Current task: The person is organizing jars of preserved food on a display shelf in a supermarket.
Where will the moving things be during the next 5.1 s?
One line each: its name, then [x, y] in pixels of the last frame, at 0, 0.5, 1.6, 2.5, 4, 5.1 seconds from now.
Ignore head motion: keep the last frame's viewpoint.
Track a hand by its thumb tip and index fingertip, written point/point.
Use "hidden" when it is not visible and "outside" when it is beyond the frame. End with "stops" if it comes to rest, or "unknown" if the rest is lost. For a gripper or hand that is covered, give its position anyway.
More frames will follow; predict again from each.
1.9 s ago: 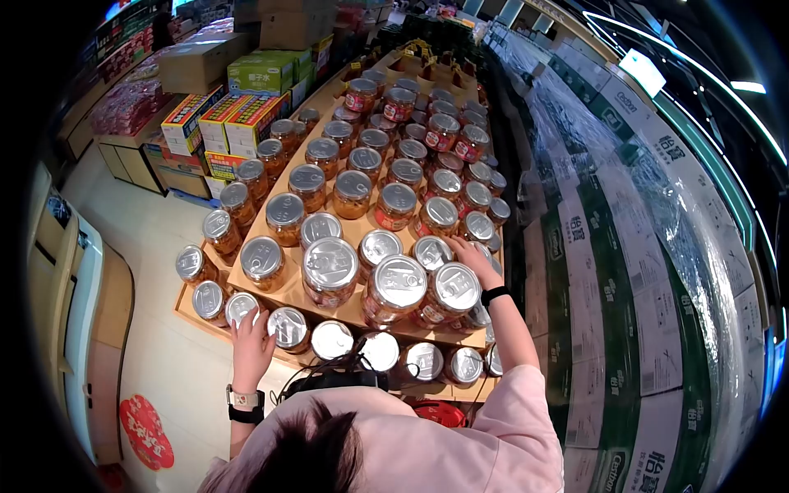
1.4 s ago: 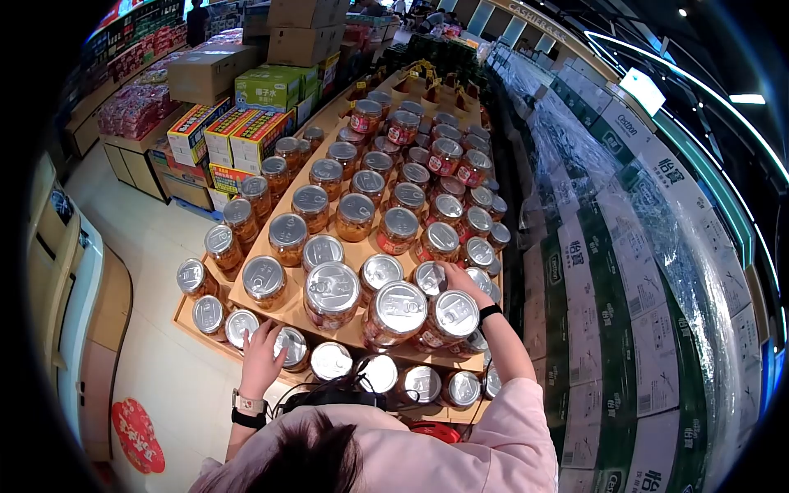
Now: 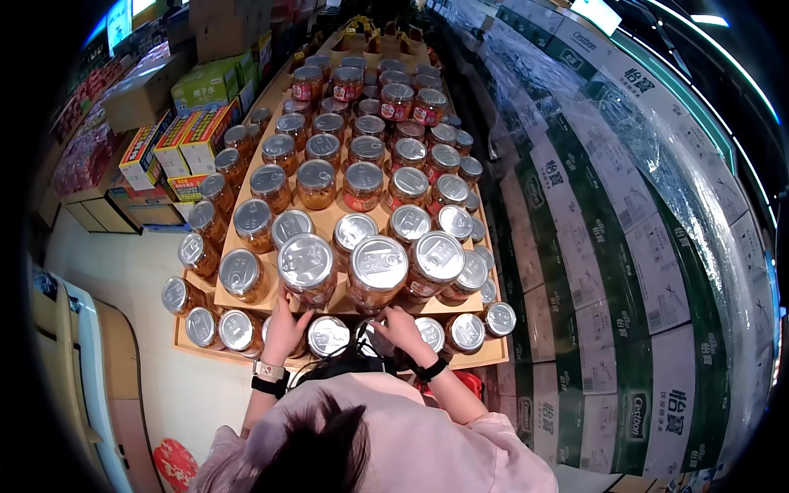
clear food jar with silver lid and red label: [377, 271] [377, 271] [373, 249] [365, 251] stops
clear food jar with silver pull-tab lid: [374, 303] [362, 290] [362, 277] [357, 282] stops
left hand: [309, 314]/[281, 283] [305, 313]/[283, 283] [274, 332]/[253, 297] [283, 231]/[289, 237] [267, 234]/[244, 193] [250, 236]/[232, 211]
right hand: [375, 324]/[383, 317] [352, 311]/[350, 303] [353, 287]/[387, 255] [337, 315]/[351, 298] [315, 312]/[333, 298] [301, 299]/[307, 283]

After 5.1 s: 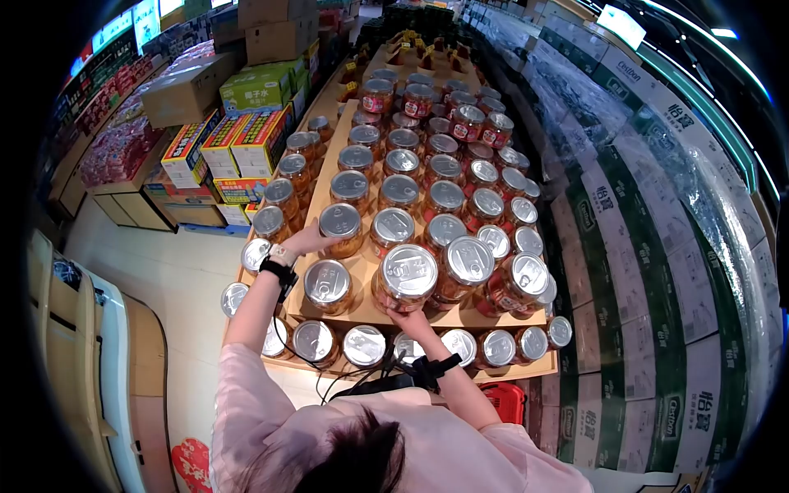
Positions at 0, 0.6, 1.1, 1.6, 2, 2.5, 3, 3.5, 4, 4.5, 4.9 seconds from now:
clear jar of amber food with silver lid: [328, 286] [333, 271] stops
left hand: [342, 246]/[315, 219] [338, 294]/[313, 246] [356, 282]/[349, 241] [374, 291]/[380, 259] [379, 300]/[372, 247] [403, 304]/[377, 243] [417, 289]/[414, 242] [422, 284]/[424, 241] stops
right hand: [387, 311]/[390, 295] [386, 306]/[392, 291] [386, 305]/[395, 285] [383, 309]/[400, 287] [389, 309]/[407, 289] [456, 299]/[461, 286] [455, 281]/[487, 239] [544, 275]/[566, 260] [541, 284]/[552, 278] [531, 288]/[552, 281] [526, 283]/[549, 276]

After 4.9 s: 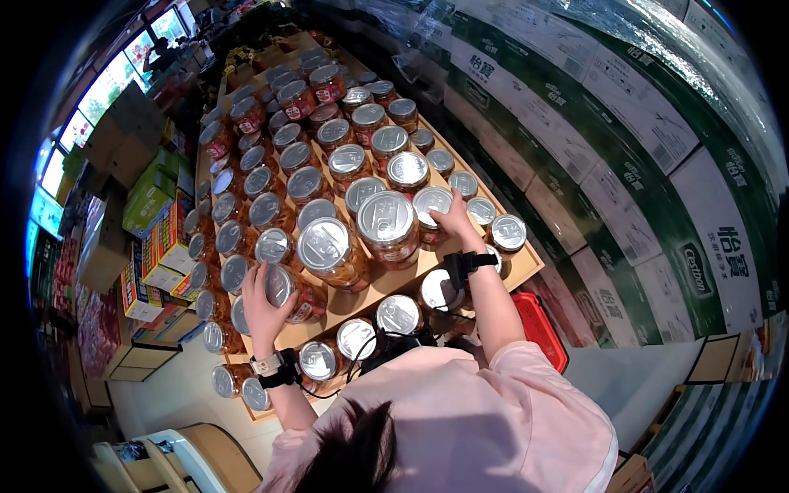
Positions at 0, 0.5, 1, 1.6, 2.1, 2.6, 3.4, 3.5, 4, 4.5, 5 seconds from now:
clear food jar with silver lid and red label: [329, 250] [329, 250] [329, 250] [329, 250] [329, 250] [329, 250] [329, 241] [327, 236] [417, 178] stops
clear food jar with silver lid and red label: [388, 226] [388, 226] [388, 226] [382, 223] [392, 132] stops
right hand: [426, 212]/[452, 187] [414, 222]/[429, 183] [413, 197]/[436, 170] [375, 246]/[373, 183] [374, 149]/[387, 98] [367, 168]/[380, 114] [320, 275]/[315, 212] [322, 264]/[326, 197] [406, 191]/[415, 143] [401, 193]/[420, 137] [412, 185]/[443, 141]

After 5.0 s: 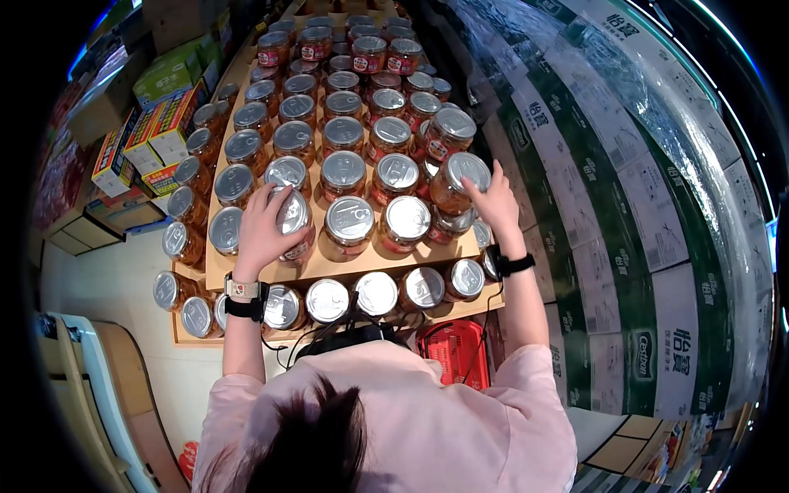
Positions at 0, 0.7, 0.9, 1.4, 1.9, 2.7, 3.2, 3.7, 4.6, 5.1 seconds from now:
clear food jar with silver lid and red label: [288, 219] [291, 219] [291, 219] [291, 220] [290, 221] [289, 221] [281, 224] [325, 180] [411, 178] [411, 173]
left hand: [302, 228]/[287, 188] [300, 231]/[282, 184] [300, 231]/[282, 185] [302, 229]/[285, 184] [302, 228]/[286, 185] [300, 224]/[281, 177] [255, 245]/[243, 221] [264, 264]/[258, 232] [271, 267]/[267, 236] [272, 265]/[270, 237]
right hand: [460, 183]/[498, 161] [457, 184]/[465, 144] [466, 190]/[453, 143] [447, 181]/[467, 145] [461, 186]/[462, 144] [391, 227]/[383, 191] [277, 246]/[280, 184] [314, 193]/[353, 140] [399, 181]/[427, 140] [394, 174]/[435, 134]

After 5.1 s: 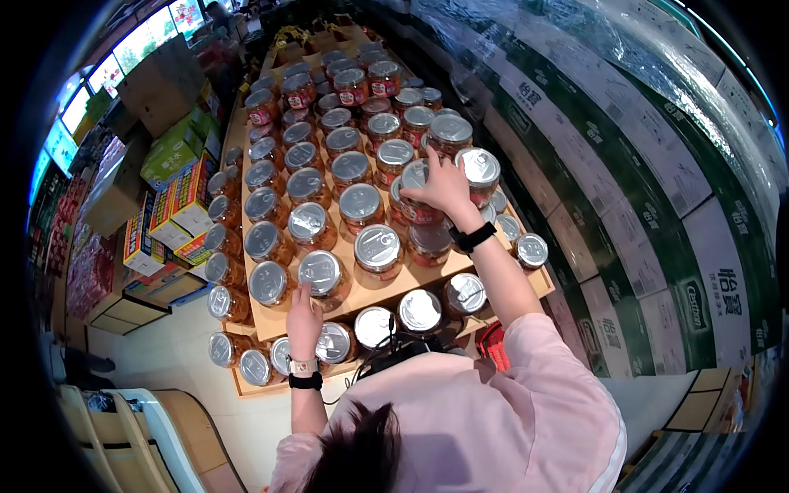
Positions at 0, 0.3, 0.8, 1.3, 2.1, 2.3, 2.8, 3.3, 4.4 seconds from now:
clear jar of orange food with pink label: hidden hidden hidden hidden [450, 124] [450, 124] [450, 124] [450, 124] [470, 97]
left hand: [314, 306]/[306, 281] [316, 303]/[309, 280] [319, 300]/[311, 271] [321, 299]/[314, 270] [323, 297]/[307, 270] [316, 299]/[298, 285] [323, 311]/[316, 315] [344, 299]/[316, 280] [349, 296]/[318, 278]
right hand: [404, 195]/[431, 146] [426, 199]/[455, 156] [542, 272]/[563, 251] [500, 308]/[515, 292] [523, 304]/[537, 290] [535, 295]/[550, 279] [552, 236]/[561, 219] [489, 141]/[487, 115] [493, 107]/[469, 87]

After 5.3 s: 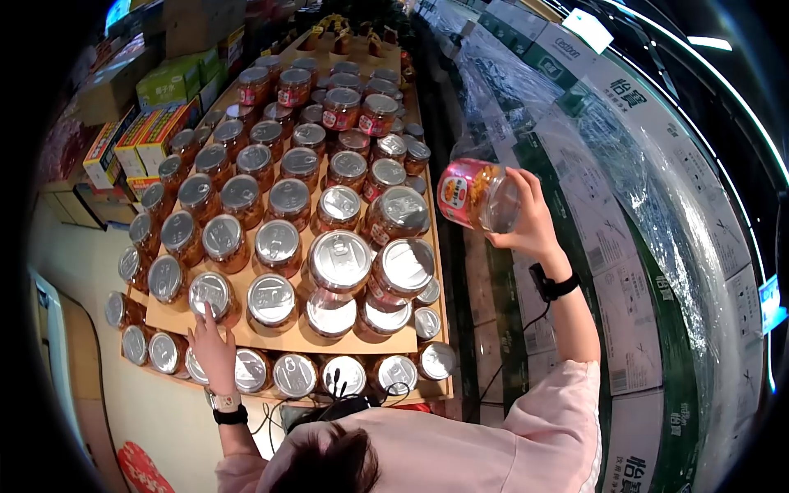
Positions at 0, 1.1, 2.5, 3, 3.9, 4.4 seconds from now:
clear jar of orange food with pink label: [478, 196] [241, 258] [231, 270] stops
left hand: [224, 332]/[205, 302] [223, 333]/[199, 315] [223, 326]/[199, 311] [222, 324]/[200, 311] [229, 323]/[208, 308] [220, 328]/[214, 335]
right hand: [492, 230]/[508, 169] [243, 280]/[229, 224] [217, 288]/[220, 224] [375, 146]/[390, 132] [421, 178]/[434, 165] [404, 152]/[427, 140]

